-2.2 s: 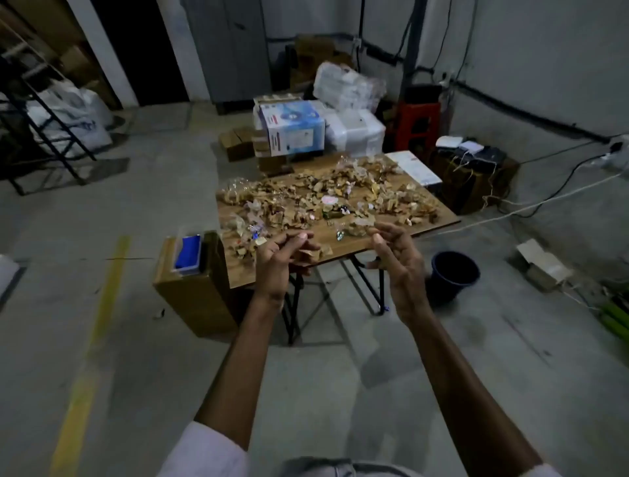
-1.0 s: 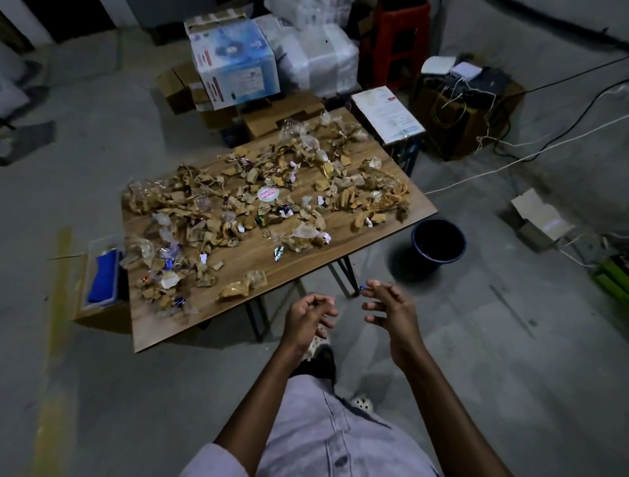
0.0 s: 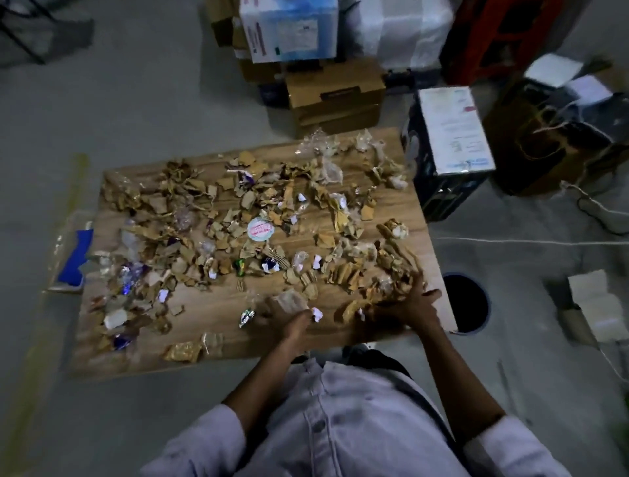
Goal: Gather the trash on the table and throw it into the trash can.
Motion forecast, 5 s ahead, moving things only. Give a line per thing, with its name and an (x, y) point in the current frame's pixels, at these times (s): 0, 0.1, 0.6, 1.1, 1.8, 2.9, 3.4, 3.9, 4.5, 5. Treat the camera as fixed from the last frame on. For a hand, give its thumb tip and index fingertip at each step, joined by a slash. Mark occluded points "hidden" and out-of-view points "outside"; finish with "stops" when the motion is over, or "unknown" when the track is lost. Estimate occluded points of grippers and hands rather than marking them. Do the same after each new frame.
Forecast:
cardboard scraps and plastic wrappers: (258, 236) (259, 235) (252, 220) (242, 219) (248, 225) (242, 226) stops
left hand: (316, 314)/(313, 315) (328, 309)/(302, 304) (314, 257)/(311, 246) (287, 247)/(258, 229) (285, 308)/(261, 300) (235, 319)/(190, 308) (241, 324)/(239, 310) (215, 326)/(214, 316) (233, 313)/(233, 301) (189, 339)/(194, 332)
right hand: (374, 310)/(417, 272) (363, 303)/(398, 265) (313, 251)/(326, 233) (294, 234)/(303, 210) (333, 305)/(343, 292) (289, 283)/(283, 279) (286, 306)/(285, 302) (242, 338)/(237, 315) (275, 316)/(266, 313) (222, 354)/(228, 350)

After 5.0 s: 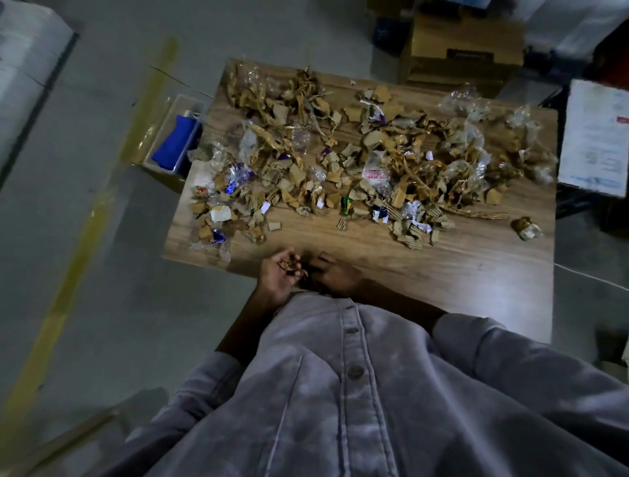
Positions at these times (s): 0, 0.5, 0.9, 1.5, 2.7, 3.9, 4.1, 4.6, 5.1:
cardboard scraps and plastic wrappers: (349, 165) (353, 165) (352, 166) (344, 165) (316, 151) (318, 151) (321, 149) (318, 146) (327, 149)
left hand: (287, 258)/(296, 253) (326, 209)/(335, 201) (329, 198)/(318, 192) (234, 232)/(206, 220) (270, 229)/(281, 210) (246, 222)/(253, 223) (248, 220)/(260, 220) (230, 123)/(208, 109) (260, 182)/(253, 158)
right hand: (315, 283)/(316, 281) (343, 219)/(347, 211) (368, 206)/(368, 199) (311, 233)/(312, 226) (276, 203)/(262, 207) (244, 261)/(258, 241) (261, 244)/(267, 232) (265, 199)/(281, 182) (281, 219)/(293, 216)

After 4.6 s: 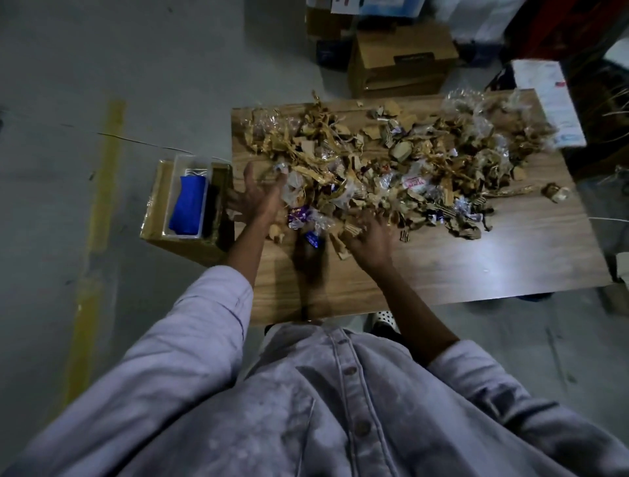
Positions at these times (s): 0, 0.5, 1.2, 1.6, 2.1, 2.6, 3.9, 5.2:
cardboard scraps and plastic wrappers: (385, 169) (384, 170) (390, 167) (399, 168) (396, 170) (393, 169) (403, 155) (410, 154)
left hand: (289, 170)/(253, 162) (316, 219)/(299, 198) (345, 254)/(352, 239) (388, 167)/(367, 141) (357, 190)/(349, 175) (308, 274)/(311, 264) (316, 135)/(306, 133) (379, 106)/(367, 94)
right hand: (342, 235)/(350, 213) (362, 249)/(368, 242) (349, 228)/(336, 236) (405, 160)/(396, 166) (402, 183)/(392, 186) (376, 244)/(370, 245) (447, 170)/(467, 172) (392, 89)/(399, 78)

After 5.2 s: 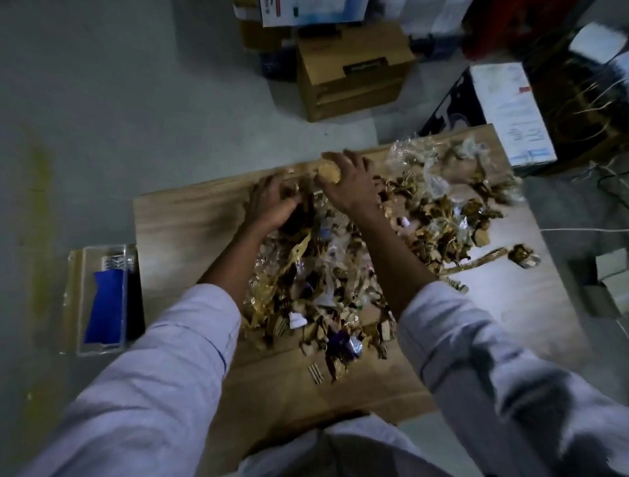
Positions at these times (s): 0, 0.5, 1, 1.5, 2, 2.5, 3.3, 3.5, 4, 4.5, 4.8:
cardboard scraps and plastic wrappers: (349, 246) (358, 263) (348, 290) (349, 314) (375, 277) (394, 267) (388, 271) (392, 270) (391, 268) (368, 267) (359, 270)
left hand: (304, 193)/(291, 173) (322, 220)/(314, 193) (330, 260)/(324, 234) (391, 331)/(392, 302) (469, 307)/(463, 289) (465, 245)/(442, 220) (443, 248)/(420, 227) (447, 248)/(418, 232) (451, 234)/(428, 220) (429, 235)/(417, 230) (410, 250)/(397, 242)
right hand: (314, 175)/(325, 154) (332, 219)/(333, 205) (342, 251)/(348, 235) (386, 328)/(394, 301) (507, 298)/(515, 281) (505, 216)/(509, 212) (409, 272)/(396, 251) (425, 269)/(417, 245) (500, 191)/(501, 179) (433, 177)/(449, 148) (420, 205)/(418, 194)

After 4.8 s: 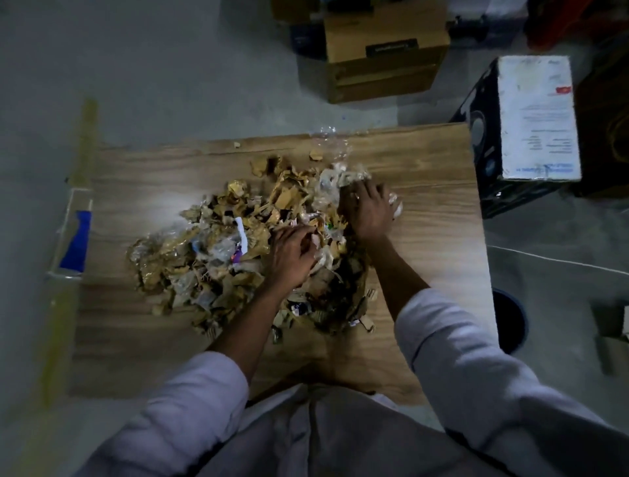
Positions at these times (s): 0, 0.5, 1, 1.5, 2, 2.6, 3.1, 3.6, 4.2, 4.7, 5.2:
cardboard scraps and plastic wrappers: (267, 251) (255, 257) (249, 257) (247, 258) (252, 253) (239, 259) (232, 269) (210, 279) (218, 280) (206, 291) (212, 295)
left hand: (315, 241)/(315, 232) (288, 226)/(285, 205) (264, 238)/(266, 221) (292, 234)/(290, 215) (296, 204)/(292, 190) (269, 210)/(266, 199) (232, 226)/(227, 207) (180, 243)/(183, 224) (175, 254)/(175, 233) (123, 253)/(114, 236) (132, 262)/(127, 246)
right hand: (352, 199)/(356, 187) (280, 247)/(279, 233) (278, 253)/(281, 229) (326, 220)/(321, 206) (299, 142)/(324, 118) (282, 194)/(287, 181) (240, 270)/(251, 228) (204, 222)/(244, 196) (217, 208)/(227, 196) (169, 269)/(183, 242) (164, 267)/(185, 245)

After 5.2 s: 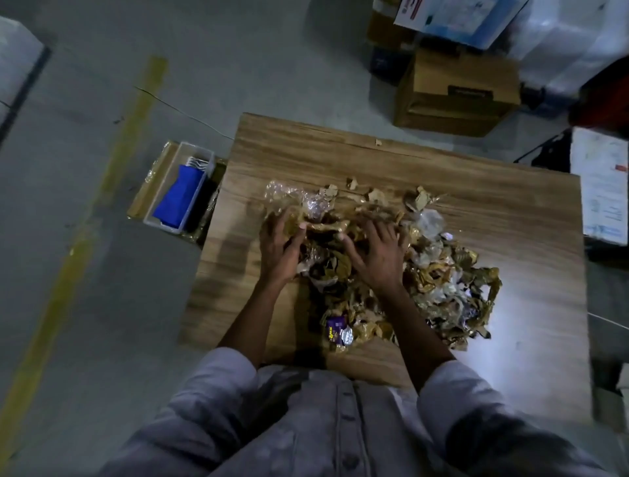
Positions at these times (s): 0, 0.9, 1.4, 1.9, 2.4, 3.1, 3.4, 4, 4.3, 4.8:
cardboard scraps and plastic wrappers: (381, 270) (379, 273) (394, 290) (398, 289) (393, 283) (382, 275) (382, 272) (382, 271) (386, 272) (401, 288)
left hand: (305, 224)/(291, 208) (359, 327)/(365, 325) (387, 317)/(388, 314) (434, 356)/(417, 301) (378, 340)/(369, 335) (411, 301)/(400, 306) (415, 299)/(416, 310) (447, 325)/(448, 324) (441, 288)/(433, 285) (489, 291)/(515, 314)
right hand: (345, 235)/(357, 220) (486, 339)/(486, 337) (487, 356)/(484, 351) (486, 360)/(483, 356) (502, 338)/(514, 334) (428, 311)/(437, 295) (415, 311)/(430, 298) (447, 297)/(453, 300) (459, 302)/(471, 295) (472, 323)/(476, 287)

